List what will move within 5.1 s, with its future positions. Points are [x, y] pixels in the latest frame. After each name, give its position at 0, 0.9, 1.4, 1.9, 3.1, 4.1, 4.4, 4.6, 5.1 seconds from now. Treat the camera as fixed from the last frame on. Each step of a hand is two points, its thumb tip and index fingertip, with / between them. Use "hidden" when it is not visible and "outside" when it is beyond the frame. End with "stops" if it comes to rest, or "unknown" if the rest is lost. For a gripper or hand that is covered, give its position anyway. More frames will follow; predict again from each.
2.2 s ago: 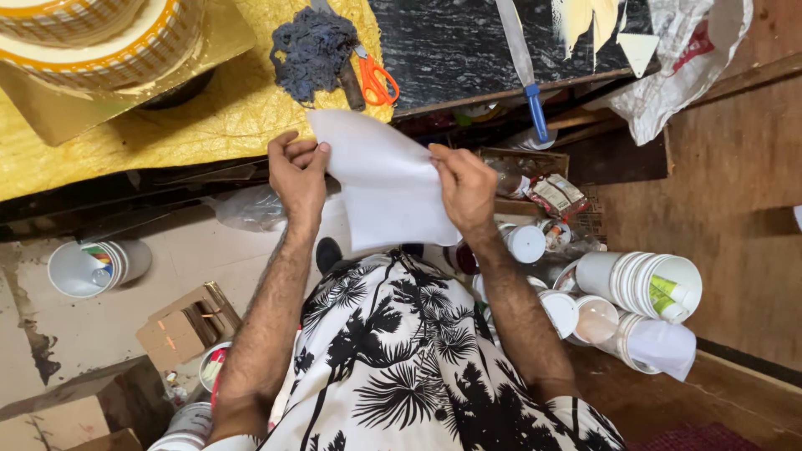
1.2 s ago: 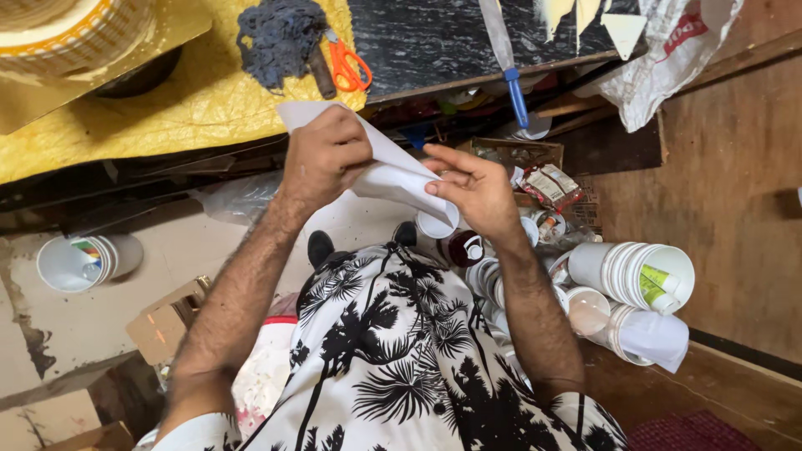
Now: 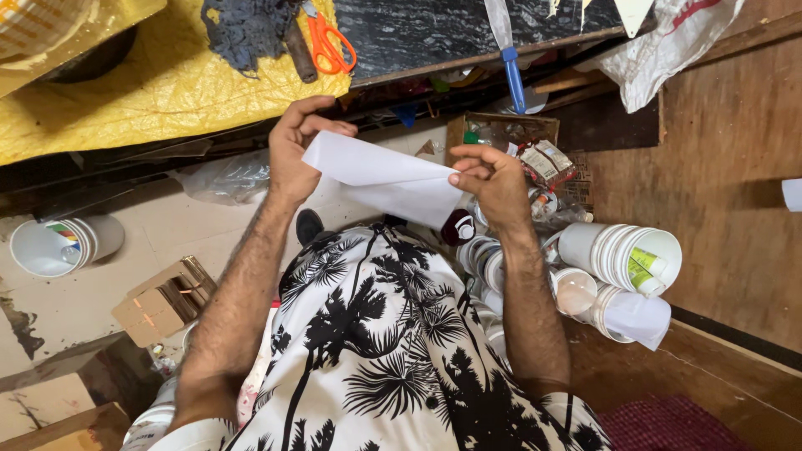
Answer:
white parchment paper piping cone: [382, 178] [368, 176] [367, 192] [375, 186] [355, 185] [305, 172] [369, 174] [383, 183] [382, 135]
blue-handled palette knife: [504, 38] [504, 38] [504, 38] [504, 38] [504, 38] [504, 38] [504, 38] [504, 38] [504, 16]
left hand: [348, 138]/[333, 97] [343, 167]/[345, 146] [339, 172]/[334, 148] [333, 180]/[320, 151] [334, 178]/[340, 168] [360, 208]/[352, 211] [328, 158]/[319, 157] [340, 167]/[328, 160] [327, 136]/[326, 122]
right hand: [450, 179]/[452, 154] [448, 180]/[445, 161] [442, 181]/[441, 174] [446, 190]/[442, 178] [445, 183]/[441, 172] [346, 213]/[339, 202] [466, 188]/[467, 175] [409, 218]/[412, 183] [502, 111]/[502, 94]

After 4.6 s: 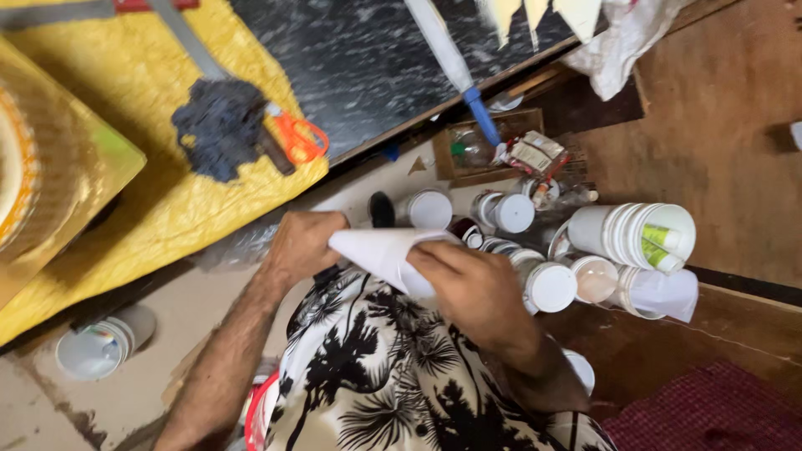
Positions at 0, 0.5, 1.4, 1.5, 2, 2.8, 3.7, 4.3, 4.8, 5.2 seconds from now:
white parchment paper piping cone: [391, 253] [378, 189] [353, 213] [351, 216] [342, 214] [324, 223] [339, 190] [402, 197] [389, 200] [321, 212]
blue-handled palette knife: [456, 69] [460, 62] [543, 23] [541, 29] [419, 118] [507, 53] [505, 112] [425, 150] [517, 163] outside
left hand: [346, 238]/[334, 236] [327, 206]/[322, 195] [319, 216]/[308, 217] [319, 218]/[309, 219] [318, 201]/[299, 205] [313, 218]/[303, 203] [295, 193]/[285, 198] [365, 174]/[345, 161] [365, 152]/[348, 146] [346, 155]/[329, 145]
right hand: [424, 292]/[418, 261] [487, 140]/[483, 125] [542, 74]/[555, 39] [544, 76]/[551, 53] [431, 156]/[429, 133] [525, 124]/[517, 82] [600, 133]/[569, 106] [549, 153]/[464, 126] [546, 254]/[516, 172] [716, 50]/outside

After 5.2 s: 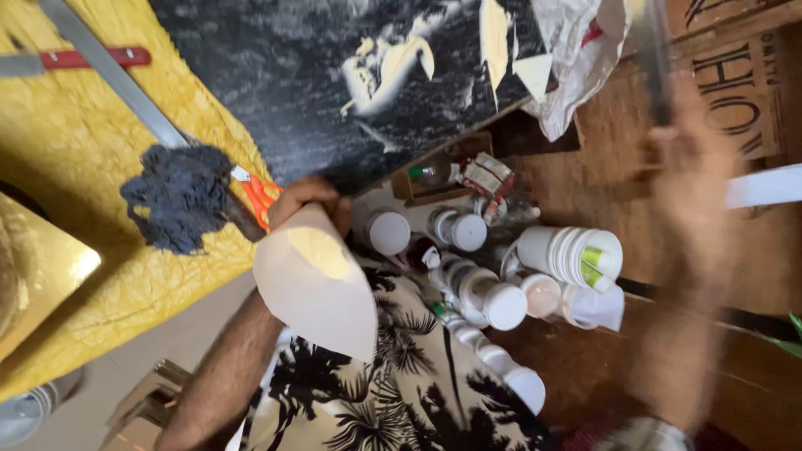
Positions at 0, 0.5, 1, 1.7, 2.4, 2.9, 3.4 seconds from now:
white parchment paper piping cone: [316, 278] [252, 315] [288, 269] [294, 250] [308, 183] [337, 132] [349, 192]
blue-handled palette knife: [654, 69] [475, 101] [369, 173] [437, 94] [396, 188] [406, 169] [462, 74]
left hand: [339, 218]/[322, 211] [299, 245]/[277, 241] [301, 230]/[284, 210] [309, 223]/[290, 208] [327, 180]/[289, 154] [325, 132]/[294, 112] [364, 174]/[331, 134]
right hand: [666, 149]/[675, 103] [487, 132]/[492, 106] [392, 200]/[385, 179] [449, 151]/[453, 115] [434, 211]/[417, 199] [462, 235]/[458, 200] [467, 130]/[470, 86]

